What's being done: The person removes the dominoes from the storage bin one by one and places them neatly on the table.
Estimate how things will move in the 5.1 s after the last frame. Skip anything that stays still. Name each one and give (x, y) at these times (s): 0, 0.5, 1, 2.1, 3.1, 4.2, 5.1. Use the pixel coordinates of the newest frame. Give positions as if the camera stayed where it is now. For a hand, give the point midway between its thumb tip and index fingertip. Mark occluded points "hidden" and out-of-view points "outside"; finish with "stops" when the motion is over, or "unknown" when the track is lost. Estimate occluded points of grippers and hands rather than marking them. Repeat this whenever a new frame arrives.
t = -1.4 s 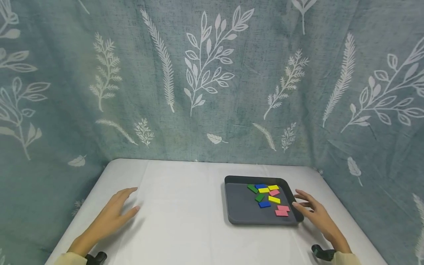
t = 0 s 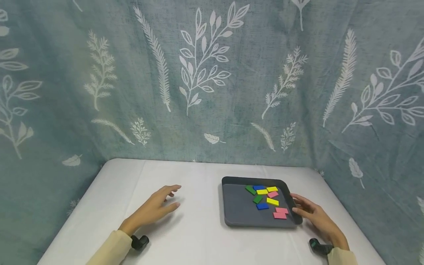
green domino: (258, 199) (258, 199) (258, 199) (258, 199) (257, 198) (256, 196) (224, 178)
left hand: (187, 192) (213, 186) (240, 184) (267, 192) (262, 197) (261, 195) (230, 180)

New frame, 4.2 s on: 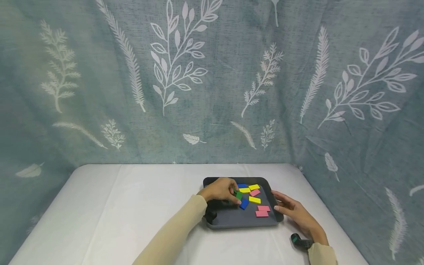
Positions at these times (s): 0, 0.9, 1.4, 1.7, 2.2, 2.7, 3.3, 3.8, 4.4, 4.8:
green domino: (239, 196) (205, 180) (182, 181) (169, 181) (149, 184) (131, 187) (119, 193) stops
left hand: (243, 194) (211, 181) (189, 180) (176, 181) (157, 183) (140, 186) (129, 191) stops

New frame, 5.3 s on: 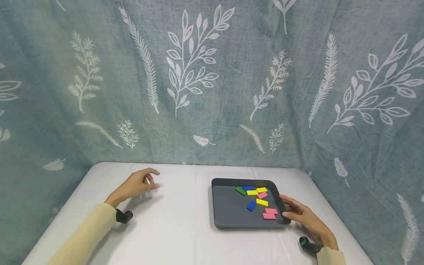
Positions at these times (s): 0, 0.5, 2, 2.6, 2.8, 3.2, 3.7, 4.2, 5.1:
blue domino: (252, 206) (252, 206) (252, 206) (252, 206) (253, 204) (251, 206) (251, 206) (251, 207) (245, 187)
left hand: (167, 179) (201, 176) (260, 191) (261, 200) (260, 201) (255, 203) (255, 204) (254, 205) (248, 186)

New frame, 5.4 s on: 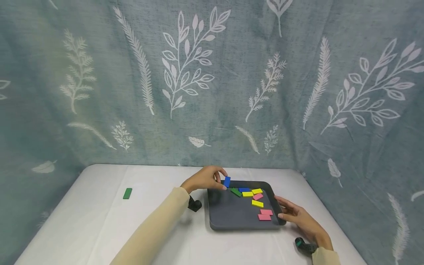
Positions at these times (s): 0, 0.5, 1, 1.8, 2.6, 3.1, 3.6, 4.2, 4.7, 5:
blue domino: (227, 181) (207, 177) (186, 177) (156, 179) (138, 189) (136, 193) stops
left hand: (231, 181) (211, 176) (192, 175) (163, 178) (145, 187) (144, 192) (144, 192) (146, 185) (173, 177) (190, 175)

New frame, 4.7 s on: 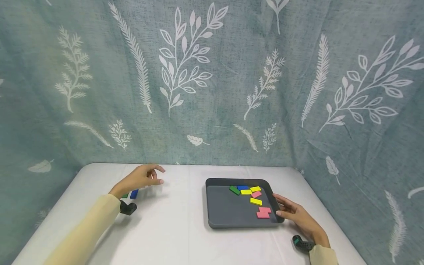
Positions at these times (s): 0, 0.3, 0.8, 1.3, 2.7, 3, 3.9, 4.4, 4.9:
left hand: (171, 175) (188, 174) (215, 176) (234, 178) (254, 195) (255, 198) (260, 201) (260, 205) (259, 204)

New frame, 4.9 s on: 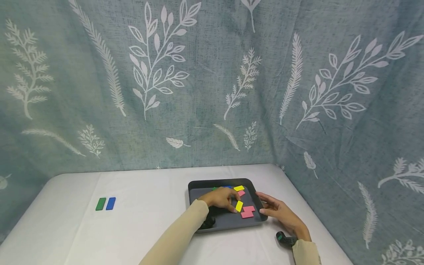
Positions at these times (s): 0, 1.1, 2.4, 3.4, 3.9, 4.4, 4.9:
yellow domino: (239, 206) (233, 192) (204, 183) (176, 181) (158, 185) (138, 190) (126, 195)
left hand: (242, 204) (236, 191) (209, 182) (181, 181) (163, 184) (145, 188) (133, 192)

